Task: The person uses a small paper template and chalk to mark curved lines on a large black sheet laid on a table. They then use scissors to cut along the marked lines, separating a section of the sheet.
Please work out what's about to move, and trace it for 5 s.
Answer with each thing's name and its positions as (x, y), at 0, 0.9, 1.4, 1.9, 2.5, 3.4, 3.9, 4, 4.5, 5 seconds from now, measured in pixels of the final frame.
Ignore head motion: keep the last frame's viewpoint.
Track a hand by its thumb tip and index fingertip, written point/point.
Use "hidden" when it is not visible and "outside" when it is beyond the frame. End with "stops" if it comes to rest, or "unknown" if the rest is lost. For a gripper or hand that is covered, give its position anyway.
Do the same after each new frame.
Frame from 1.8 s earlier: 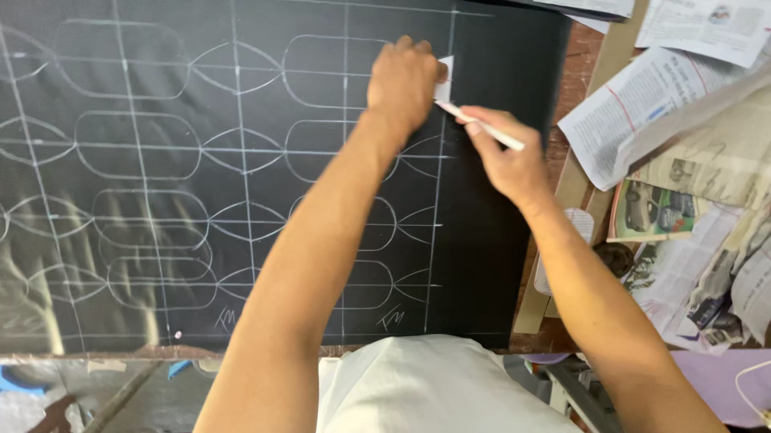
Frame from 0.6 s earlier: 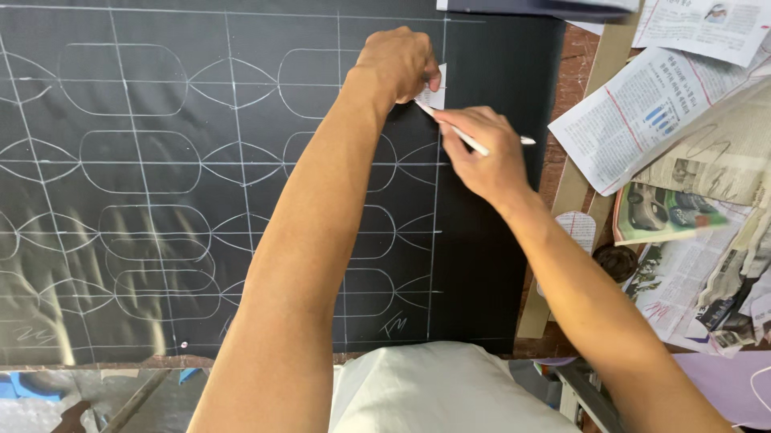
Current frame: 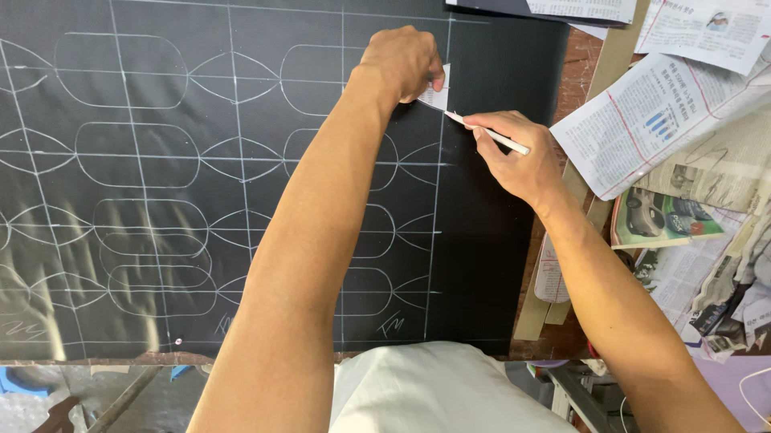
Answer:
white chalk pencil: (489, 133) (583, 268) (528, 291) (536, 282) (552, 314) (576, 412) (654, 310) (639, 295) (696, 292) (698, 262)
small pointed paper template: (437, 90) (488, 193) (516, 254) (519, 248) (524, 261) (523, 259) (523, 259) (527, 259) (523, 272) (514, 295)
red and black scissors: hidden hidden (593, 326) (593, 326) (593, 326) (593, 326) (597, 307) (587, 300) (635, 304) (639, 299)
left hand: (421, 90)/(446, 88) (505, 260)/(493, 216) (443, 318)/(425, 286) (363, 421)/(363, 420) (404, 359)/(378, 334) (312, 395)/(322, 373) (531, 310)/(519, 279) (561, 296)/(564, 264) (564, 287)/(567, 261) (549, 303)/(537, 267)
right hand: (475, 131)/(467, 119) (578, 278)/(577, 258) (510, 319)/(511, 299) (516, 312)/(509, 302) (527, 348)/(524, 334) (546, 410)/(558, 398) (608, 330)/(643, 316) (599, 325)/(623, 309) (659, 307)/(687, 288) (697, 297)/(713, 284)

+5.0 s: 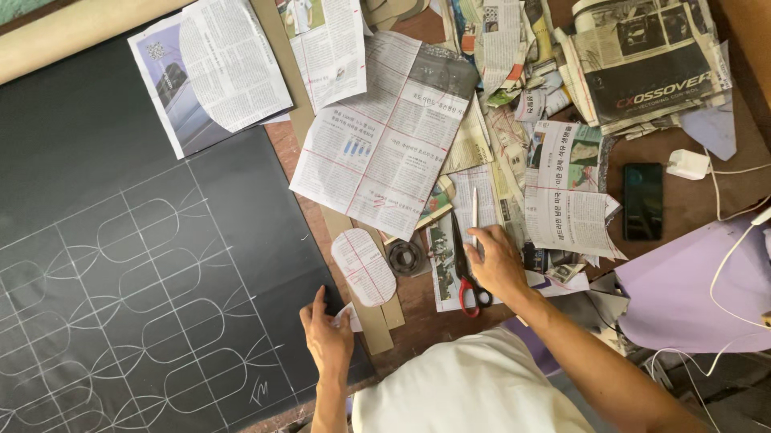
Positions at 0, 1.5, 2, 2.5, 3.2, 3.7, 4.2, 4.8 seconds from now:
small pointed paper template: (348, 318) (353, 287) stops
newspaper piece with green photo: (569, 189) (569, 189) (569, 189) (569, 189) (569, 189) (569, 189) (569, 187) (498, 118)
left hand: (348, 312)/(320, 288) (305, 325)/(286, 315) unknown
right hand: (467, 248)/(471, 231) (457, 73)/(453, 63) outside (492, 11)/(485, 8) (486, 45)/(480, 32) (608, 154)/(603, 136) (520, 252)/(530, 217) (451, 184)/(449, 174)

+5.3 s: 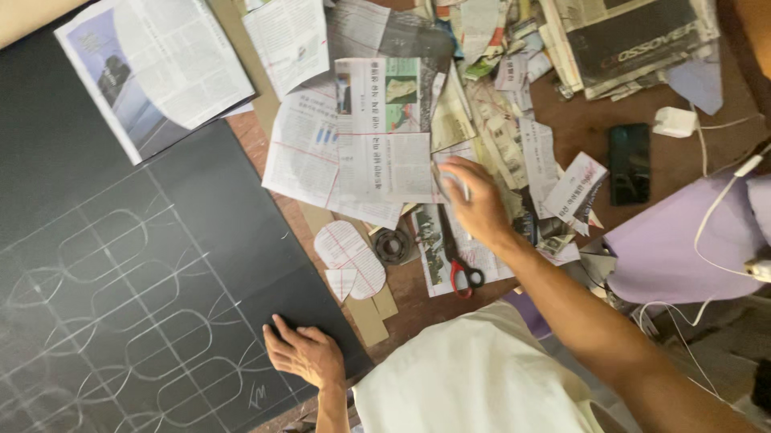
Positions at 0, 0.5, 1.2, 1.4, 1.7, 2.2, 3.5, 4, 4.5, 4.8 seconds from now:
small newspaper scrap with red scribble: (576, 189) (582, 179) (402, 95) (391, 109) stops
bunch of newspaper strips: (538, 156) (538, 156) (538, 156) (538, 156) (542, 147) (554, 67) (312, 105) stops
long curved newspaper template: hidden hidden (583, 204) (583, 204) hidden hidden (554, 173) (567, 186) (546, 192) (507, 211)
left hand: (301, 328)/(275, 318) (302, 328)/(276, 316) (303, 327)/(276, 316) (303, 330)/(276, 319) (302, 328)/(275, 316) (303, 328)/(276, 316) (339, 315)/(322, 296) (337, 341)/(321, 322) (352, 325)/(342, 307) (358, 323)/(349, 301)
right hand: (445, 184)/(442, 167) (561, 209)/(572, 190) (413, 122)/(410, 115) (480, 137)/(486, 118) (533, 153)/(557, 118) (552, 80)/(576, 54) (547, 194)/(572, 171) (563, 174)/(570, 168) (570, 182)/(567, 179) (536, 193)/(530, 187)

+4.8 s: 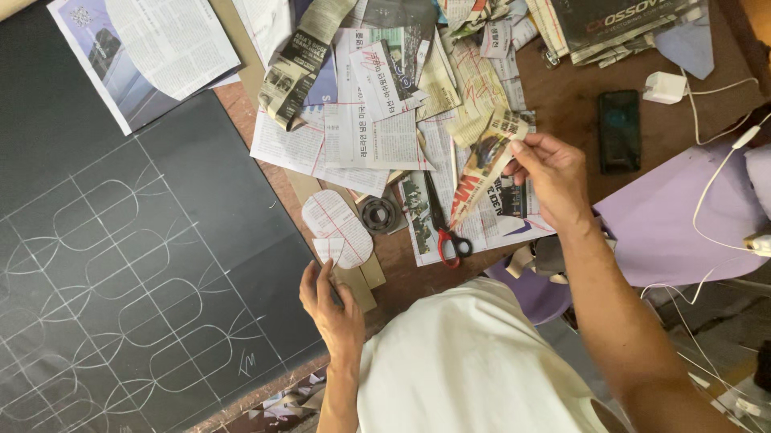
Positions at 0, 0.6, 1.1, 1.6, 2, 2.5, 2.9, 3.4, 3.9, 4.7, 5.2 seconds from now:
long curved newspaper template: (485, 166) (411, 218) (414, 228) (382, 227) (308, 267) (279, 266) (282, 263) (286, 265) (286, 262) (284, 268) (273, 256)
left hand: (340, 283)/(331, 261) (422, 254)/(417, 260) (394, 275)/(393, 275) (319, 278)/(317, 272) (217, 253)/(204, 248) (242, 298)/(225, 273) (273, 333)/(254, 295) (272, 342)/(252, 300) (268, 343)/(246, 297) (266, 330)/(240, 284) (246, 286)/(239, 279)
right hand: (514, 147)/(509, 142) (414, 228)/(411, 218) (438, 170)/(435, 161) (421, 193)/(416, 177) (358, 295)/(353, 276) (278, 339)/(287, 333) (278, 346)/(287, 339) (279, 353)/(290, 355) (275, 357)/(292, 355) (279, 350)/(292, 348) (374, 265)/(376, 264)

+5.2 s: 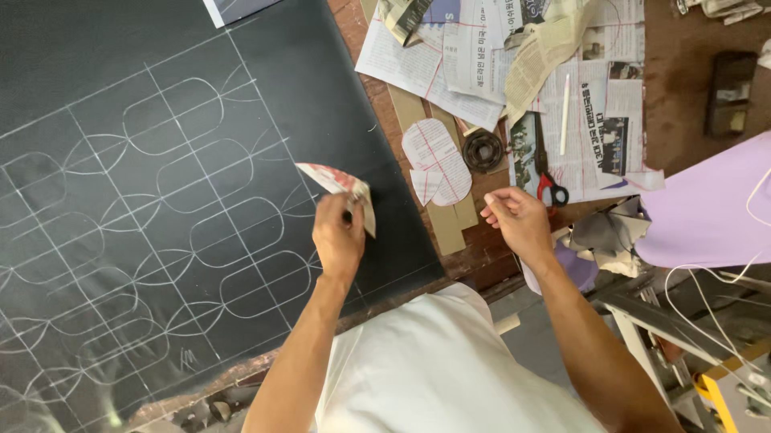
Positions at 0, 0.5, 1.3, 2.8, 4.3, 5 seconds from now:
red and black scissors: (543, 166) (542, 172) (540, 181) (409, 366) (377, 335) (367, 319)
long curved newspaper template: (347, 190) (513, 72) (507, 147) stops
left hand: (360, 204)/(355, 196) (554, 104)/(557, 76) (384, 319)/(362, 311) (339, 298)/(310, 252) (347, 315)/(310, 254) (346, 315)/(309, 254)
right hand: (488, 199)/(486, 200) (524, 178)/(521, 176) (534, 188)/(554, 178) (411, 415)/(411, 392) (367, 379)/(381, 362) (358, 364)/(369, 347)

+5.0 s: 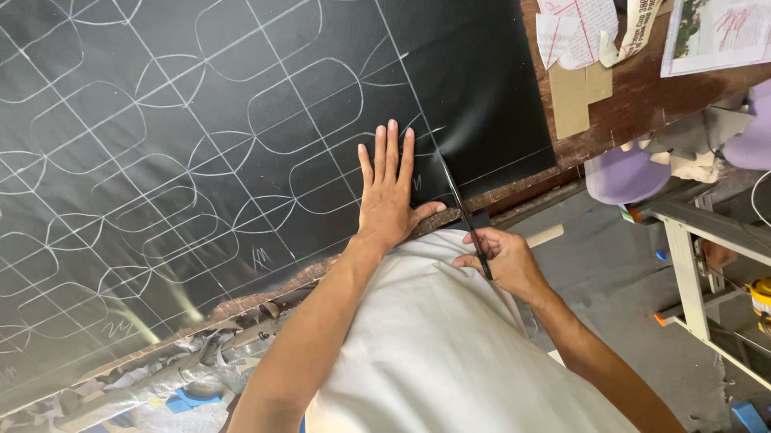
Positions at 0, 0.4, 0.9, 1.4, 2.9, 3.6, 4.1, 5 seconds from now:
red and black scissors: (464, 214) (458, 198) (449, 176) (442, 161) (398, 59) outside outside outside
left hand: (447, 208)/(405, 132) (447, 208)/(407, 130) (446, 208)/(410, 128) (442, 208)/(418, 130) (439, 203)/(442, 146) stops
right hand: (456, 262)/(464, 245) (448, 247)/(460, 234) (439, 227)/(449, 216) (432, 210)/(444, 195) (388, 117)/(402, 108) (352, 49)/(372, 41) (330, 6)/outside outside

